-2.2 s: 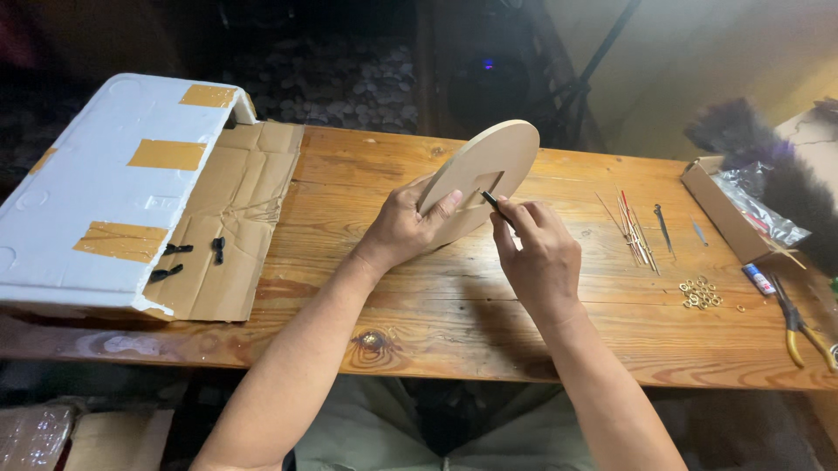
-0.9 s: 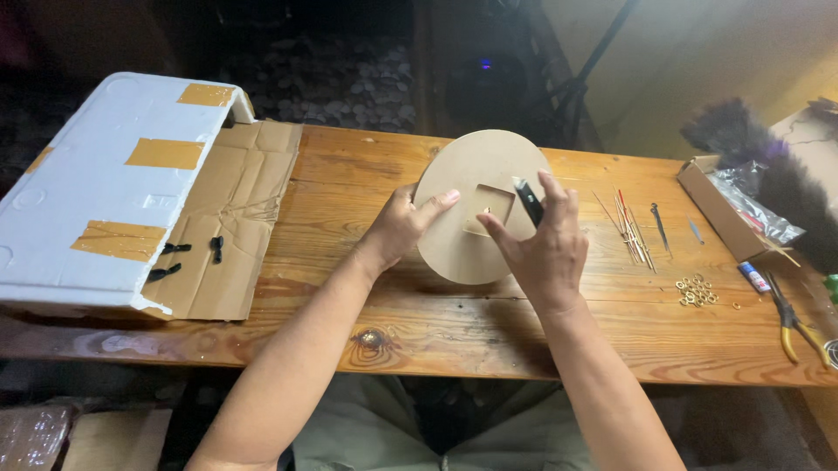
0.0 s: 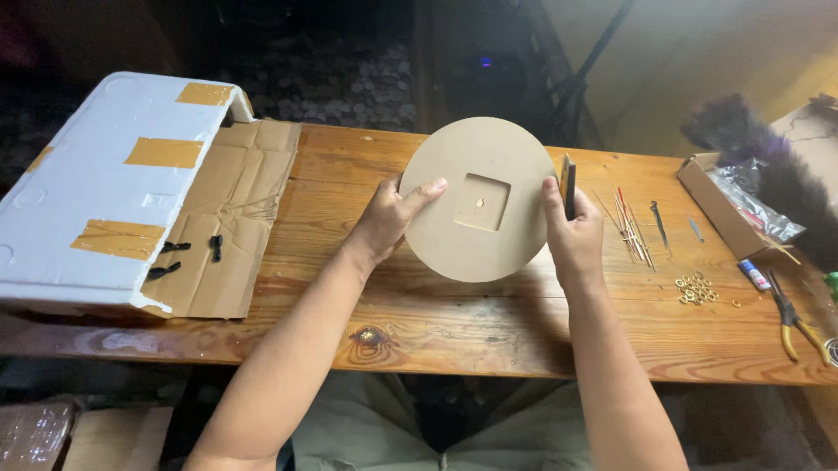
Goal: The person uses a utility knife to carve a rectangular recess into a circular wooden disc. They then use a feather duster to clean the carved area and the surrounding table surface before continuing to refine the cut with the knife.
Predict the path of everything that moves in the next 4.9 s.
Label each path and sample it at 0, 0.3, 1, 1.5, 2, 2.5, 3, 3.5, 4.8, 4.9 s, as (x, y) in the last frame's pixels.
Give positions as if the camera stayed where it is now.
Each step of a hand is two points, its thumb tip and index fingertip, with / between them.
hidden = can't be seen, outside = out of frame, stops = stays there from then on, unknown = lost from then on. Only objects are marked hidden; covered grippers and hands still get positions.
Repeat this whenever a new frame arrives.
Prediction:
round wooden disc with square recess: (479, 200) (486, 194) (485, 192) (487, 194) (513, 167) (455, 151) (469, 173) stops
orange and black utility knife: (570, 191) (585, 190) (584, 192) (586, 191) (601, 195) (526, 201) (499, 211) (496, 211) (492, 203) (492, 203)
left hand: (454, 176)/(445, 187) (456, 193)/(425, 156) (438, 178)/(430, 136) (473, 221)/(487, 203) (496, 234)/(498, 215) (430, 162)/(433, 182) (449, 183)/(435, 199) (440, 179)/(432, 203) (450, 177)/(440, 204) (452, 177)/(440, 205)
right hand: (547, 178)/(546, 209) (561, 181)/(548, 194) (560, 183)/(546, 193) (561, 183)/(547, 191) (583, 174)/(563, 190) (516, 197)/(521, 188) (489, 209)/(493, 191) stops

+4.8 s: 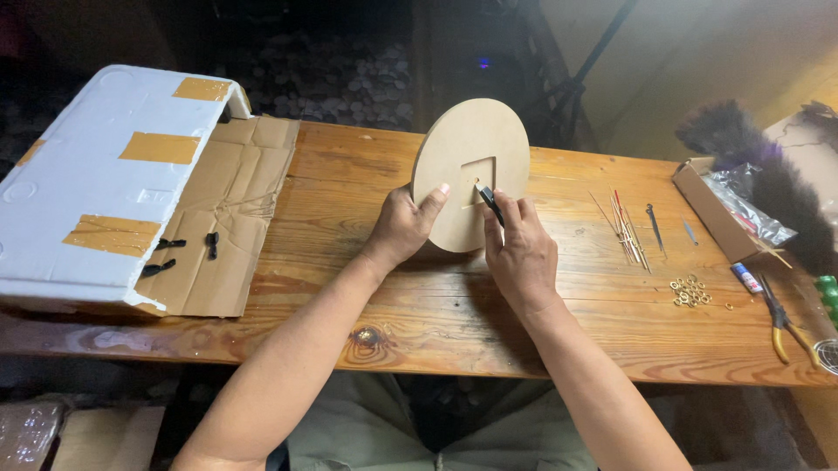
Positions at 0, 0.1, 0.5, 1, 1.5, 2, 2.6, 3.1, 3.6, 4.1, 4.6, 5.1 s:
round wooden disc with square recess: (471, 175) (472, 175) (473, 177) (475, 178) (476, 178) (477, 179) (469, 176) (488, 201) (467, 182) (460, 180) (469, 190) (482, 200)
orange and black utility knife: (492, 204) (492, 204) (493, 204) (493, 205) (490, 204) (491, 204) (502, 202) (547, 196) (578, 188) (712, 247) (737, 279) (747, 308)
left hand: (451, 177)/(440, 204) (453, 178)/(440, 206) (454, 186)/(438, 211) (456, 187)/(440, 208) (458, 197)/(444, 218) (460, 198)/(445, 217) (445, 186)/(431, 210) (462, 195)/(450, 216) (435, 172)/(431, 193) (423, 164)/(430, 170) (430, 166)/(418, 197) (434, 169)/(419, 206)
right hand: (486, 211)/(492, 196) (487, 211)/(493, 195) (486, 211)/(492, 196) (487, 213)/(493, 201) (487, 212)/(492, 197) (487, 211)/(495, 196) (495, 208)/(503, 198) (500, 197)/(559, 175) (565, 190)/(571, 183) (715, 253)/(718, 247) (736, 282)/(749, 272) (557, 241)/(558, 204)

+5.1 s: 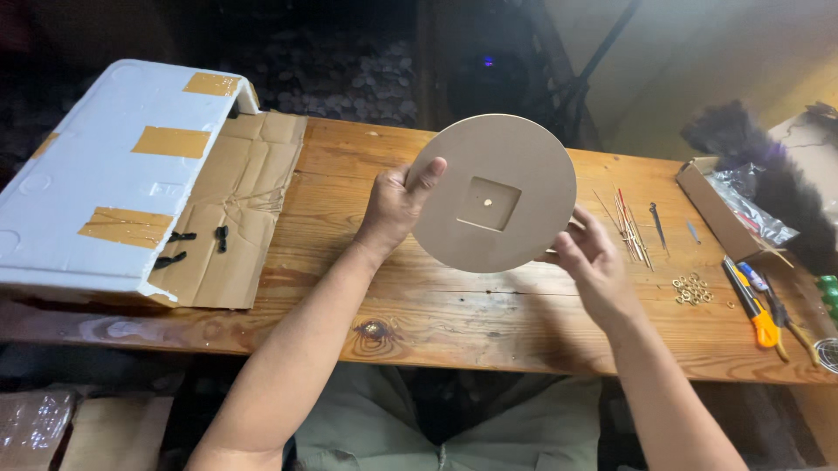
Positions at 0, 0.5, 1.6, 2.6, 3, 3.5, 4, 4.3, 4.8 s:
round wooden disc with square recess: (490, 196) (487, 203) (472, 235) (467, 251) stops
left hand: (442, 165)/(426, 202) (427, 154)/(426, 178) (438, 179)/(426, 185) (437, 204)/(418, 200) (247, 207)/(201, 137) (166, 202)/(134, 167) (150, 205)/(133, 165) (157, 204)/(138, 165) (148, 202)/(135, 165)
right hand: (563, 238)/(564, 201) (546, 227)/(543, 209) (528, 234)/(522, 227) (511, 252)/(532, 245) (477, 231)/(490, 203) (264, 206)/(259, 197) (192, 180)/(201, 164) (182, 174)/(196, 166) (182, 172)/(201, 171)

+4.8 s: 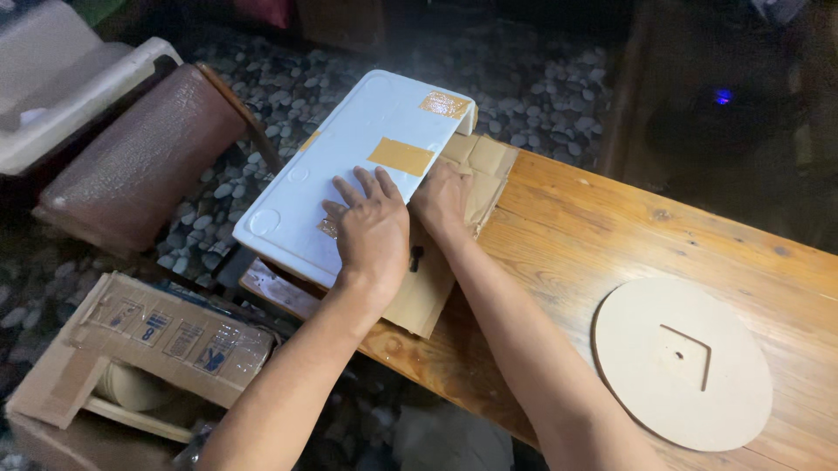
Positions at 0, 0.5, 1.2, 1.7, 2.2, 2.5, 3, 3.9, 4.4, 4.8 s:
black square clock movement: hidden hidden (454, 171) (525, 193) (640, 242) (704, 281) (721, 324) (711, 332) (707, 326) (723, 318)
left hand: (377, 211)/(377, 175) (374, 206)/(374, 170) (371, 206)/(374, 171) (383, 211)/(384, 176) (397, 215)/(389, 180) (590, 259)/(582, 214) (717, 319)/(715, 308) (710, 315)/(694, 328) (710, 318)/(703, 319) (682, 301)/(668, 302)
right hand: (402, 181)/(414, 182) (418, 183)/(421, 165) (460, 181)/(472, 176) (538, 201)/(537, 194) (660, 253)/(653, 241) (727, 297)/(720, 276) (727, 353)/(742, 297) (754, 318)/(719, 304) (746, 322)/(724, 307) (769, 320)/(742, 306)

